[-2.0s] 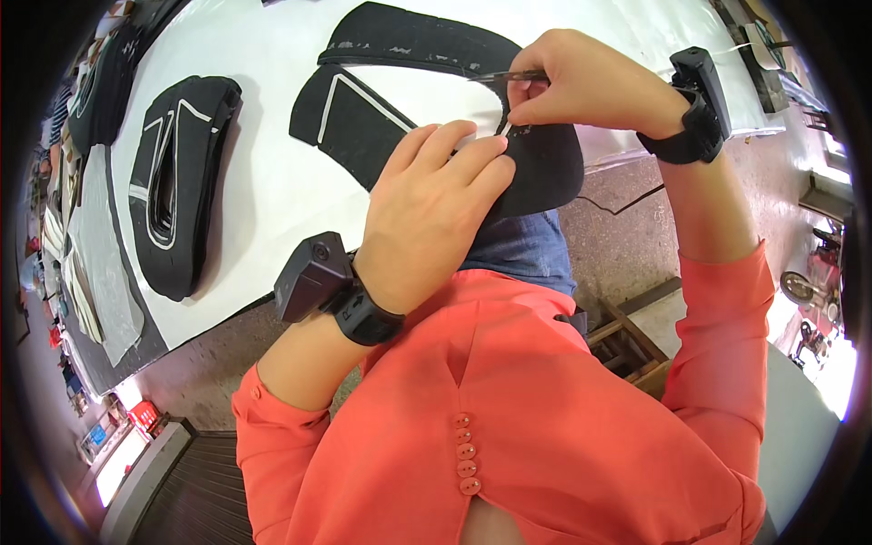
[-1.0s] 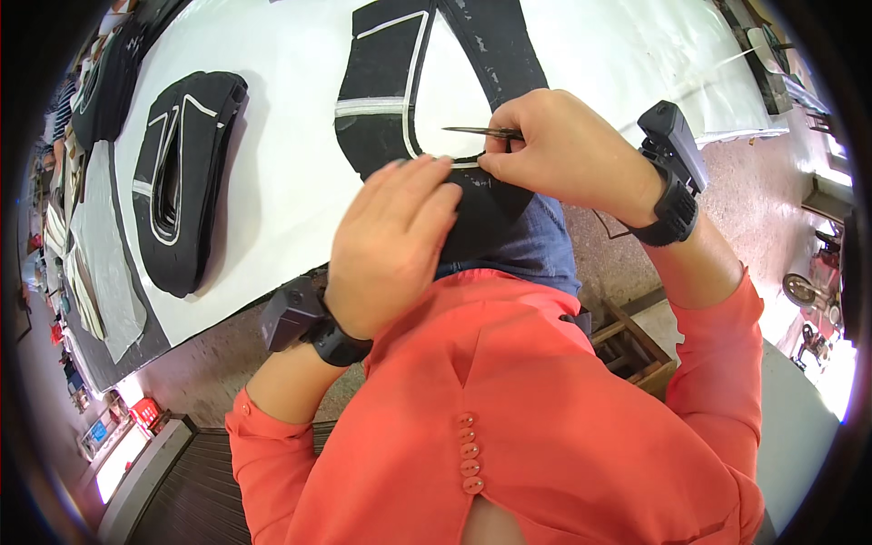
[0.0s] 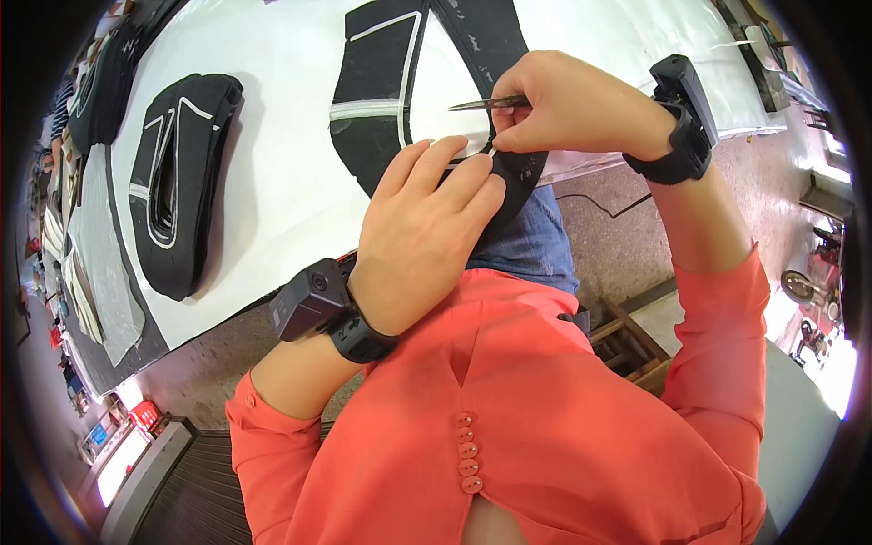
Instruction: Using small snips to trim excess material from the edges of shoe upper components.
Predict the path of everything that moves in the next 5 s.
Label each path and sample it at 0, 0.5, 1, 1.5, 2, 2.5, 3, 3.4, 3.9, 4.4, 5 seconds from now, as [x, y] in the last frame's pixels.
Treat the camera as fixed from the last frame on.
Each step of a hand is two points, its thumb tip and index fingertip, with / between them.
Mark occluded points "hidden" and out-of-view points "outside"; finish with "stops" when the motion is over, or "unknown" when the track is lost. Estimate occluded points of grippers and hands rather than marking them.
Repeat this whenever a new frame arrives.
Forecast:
small black thread snips: [493, 104] [494, 92] [488, 108] [492, 80] [492, 107] [495, 75] [504, 71] [496, 54] [495, 86] [522, 61] [541, 43]
black fabric shoe upper: [388, 129] [386, 128] [381, 121] [380, 123] stops
thin white reinforcing tape: [490, 153] [492, 141] [485, 151] [488, 140] [480, 154] [483, 139] [492, 128] [487, 119] [485, 141] [502, 120] [512, 91]
left hand: [462, 202]/[486, 182] [477, 206]/[492, 178] [459, 203]/[483, 185] [463, 204]/[484, 188] [451, 209]/[469, 195] [451, 210]/[471, 194] [469, 208]/[479, 187] [474, 204]/[482, 184] [472, 207]/[482, 188] [464, 194]/[491, 175] [477, 161]/[502, 151]
right hand: [510, 136]/[527, 125] [508, 134]/[524, 122] [503, 139]/[517, 134] [498, 115]/[515, 100] [503, 146]/[516, 133] [502, 118]/[519, 109] [511, 114]/[526, 104] [501, 93]/[518, 88] [503, 129]/[517, 123] [520, 100]/[539, 97] [525, 69]/[537, 61]

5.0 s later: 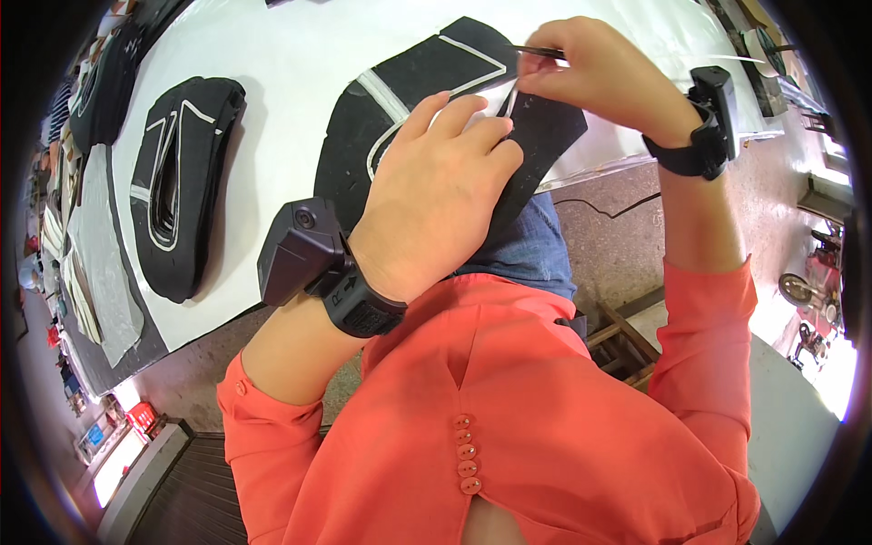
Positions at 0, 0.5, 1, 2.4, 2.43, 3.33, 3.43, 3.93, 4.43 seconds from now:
small black thread snips: [540, 52] [536, 40] [570, 73] [598, 141] [597, 141] [520, 170] [487, 173] [417, 150] [496, 129]
black fabric shoe upper: [375, 134] [375, 131] [449, 145] [447, 137] [446, 138] [436, 162] [426, 165] [205, 172] [171, 179]
thin white reinforcing tape: [511, 101] [517, 96] [536, 84] [565, 127] [565, 128] [677, 90] stops
left hand: [475, 169]/[500, 159] [476, 152]/[508, 139] [498, 129]/[516, 118] [511, 130]/[535, 99] [511, 130]/[535, 99] [276, 170]/[277, 143] [275, 194]/[279, 167] [149, 221]/[142, 197] [141, 242]/[127, 222]
right hand: [523, 78]/[535, 69] [535, 74]/[549, 72] [550, 85]/[550, 75] [570, 133]/[602, 138] [570, 133]/[601, 138] [512, 194]/[521, 169] [493, 200]/[498, 174] [409, 173]/[415, 152] [466, 148]/[478, 137]

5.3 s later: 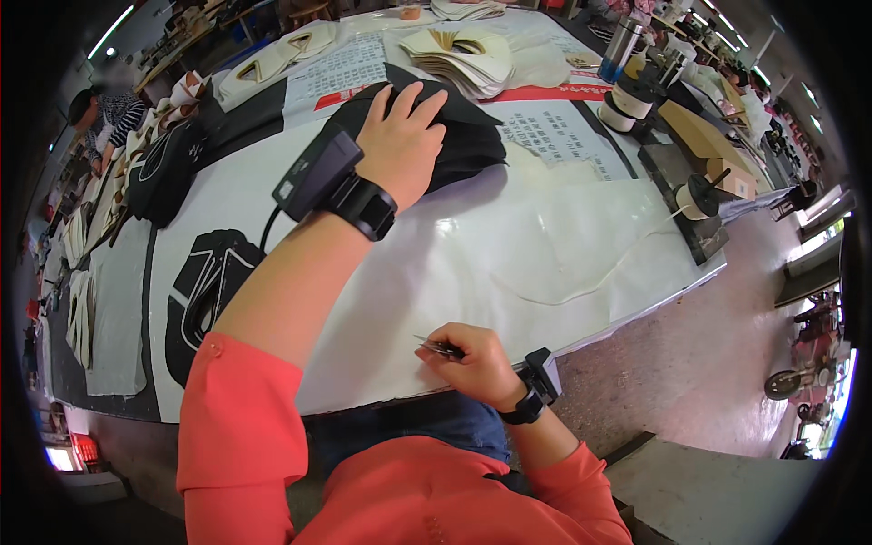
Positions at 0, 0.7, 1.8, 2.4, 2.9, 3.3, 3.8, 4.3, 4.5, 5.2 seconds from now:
small black thread snips: [441, 347] [493, 321] [345, 318] [346, 315] [364, 281] [359, 310] [356, 296] [353, 297] [375, 303] [419, 379]
black fabric shoe upper: [443, 129] [383, 215] [410, 366] [388, 362] [398, 361] [397, 367] [400, 366] [398, 364] [400, 367] [399, 355]
thin white reinforcing tape: [579, 294] [579, 294] [305, 333] [305, 362] [325, 342] [329, 365] [328, 355] [331, 340] [339, 336] [360, 353]
left hand: [430, 146]/[435, 131] [323, 274]/[331, 264] [385, 411]/[382, 379] [332, 361]/[314, 337] [344, 383]/[334, 359] [351, 396]/[334, 372] [358, 398]/[349, 366] [353, 368]/[353, 353] stops
right hand: [420, 355]/[427, 347] [463, 325]/[467, 327] [352, 324]/[357, 312] [347, 345]/[365, 342] [361, 309]/[378, 308] [361, 332]/[372, 327] [359, 320]/[371, 309] [364, 324]/[374, 309] [391, 312]/[379, 292] [440, 375]/[400, 353]

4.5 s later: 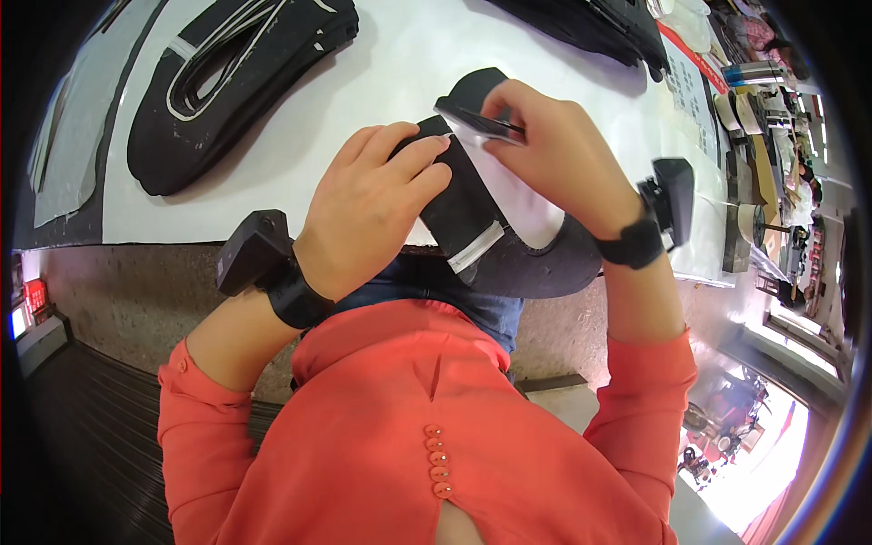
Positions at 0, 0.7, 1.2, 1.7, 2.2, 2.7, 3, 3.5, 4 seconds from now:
small black thread snips: [480, 121] [491, 235] [464, 246] [536, 230] [542, 212] [550, 182] [540, 190] [547, 194] [552, 190]
black fabric shoe upper: [477, 211] [478, 196] [474, 199] [484, 208] [492, 221] [491, 218] [488, 216] [485, 196] [485, 194]
thin white reinforcing tape: [463, 138] [473, 173] [473, 179] [502, 209] [508, 216] [509, 202] [507, 206] [524, 210] [538, 211]
left hand: [416, 190]/[435, 174] [411, 185]/[433, 168] [412, 181]/[450, 149] [407, 236]/[423, 187] [456, 247]/[481, 215] [457, 243]/[481, 213] [452, 247]/[476, 214] [486, 252]/[510, 230] [499, 249]/[522, 234]
right hand: [497, 140]/[491, 111] [514, 239]/[485, 194] [455, 279]/[480, 204] [520, 252]/[519, 197] [526, 225]/[534, 224] [535, 202]/[538, 207] [529, 207]/[538, 217] [537, 214]/[540, 222] [546, 211]/[554, 214]

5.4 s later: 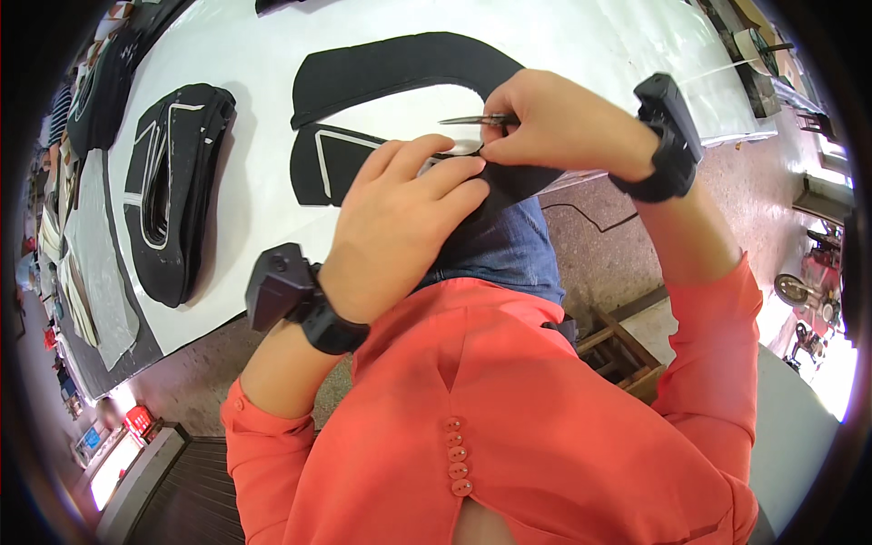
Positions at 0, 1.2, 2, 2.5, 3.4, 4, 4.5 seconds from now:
small black thread snips: [482, 120] [488, 118] [499, 98] [488, 91] [477, 127] [483, 111] [481, 117]
black fabric shoe upper: [416, 143] [389, 149] [385, 144] [385, 149] [380, 135] stops
thin white reinforcing tape: [477, 153] [479, 164] [492, 147] [490, 143] [461, 163] [478, 153] [473, 154]
left hand: [445, 204]/[475, 182] [448, 214]/[464, 203] [463, 197]/[484, 184] [450, 217]/[477, 194] [443, 215]/[464, 197] [465, 211]/[476, 187] [451, 211]/[473, 190]
right hand: [495, 149]/[508, 141] [497, 149]/[513, 140] [508, 131]/[526, 118] [506, 124]/[521, 110] [484, 156]/[504, 146] [499, 147]/[515, 133] [485, 149]/[506, 140]

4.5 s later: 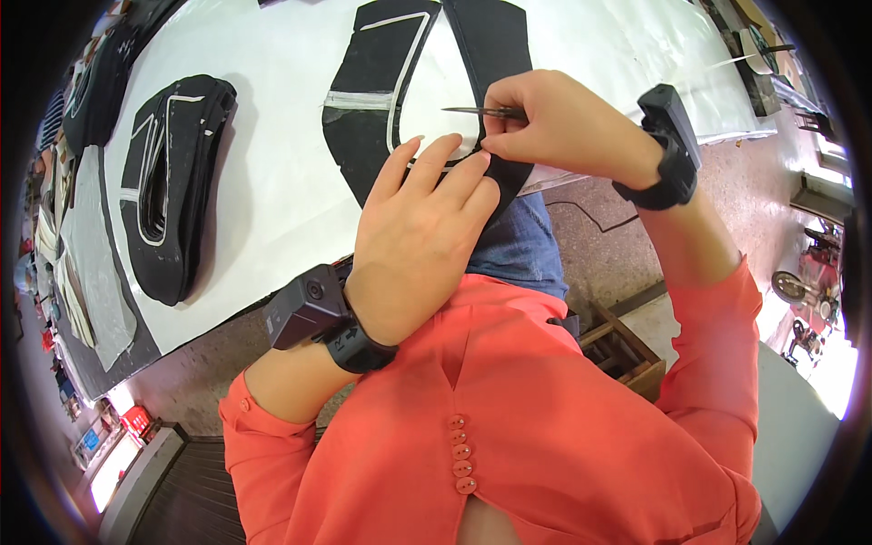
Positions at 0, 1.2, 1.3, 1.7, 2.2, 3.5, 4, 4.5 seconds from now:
small black thread snips: [488, 112] [484, 98] [480, 105] [497, 101] [492, 94] [508, 88] [547, 70] [540, 65]
thin white reinforcing tape: [481, 149] [485, 147] [478, 151] [482, 151] [486, 140] [489, 141] [512, 119] [516, 99]
left hand: [459, 206]/[480, 185] [463, 210]/[484, 186] [458, 210]/[477, 188] [450, 205]/[473, 190] [458, 201]/[479, 182] [458, 213]/[474, 193] [470, 183]/[494, 165] [490, 146]/[512, 136]
right hand: [492, 144]/[513, 135] [495, 132]/[510, 120] [489, 141]/[506, 133] [503, 134]/[516, 127] [500, 129]/[515, 122] [509, 119]/[527, 114] [532, 104]/[550, 103] [533, 94]/[548, 93]

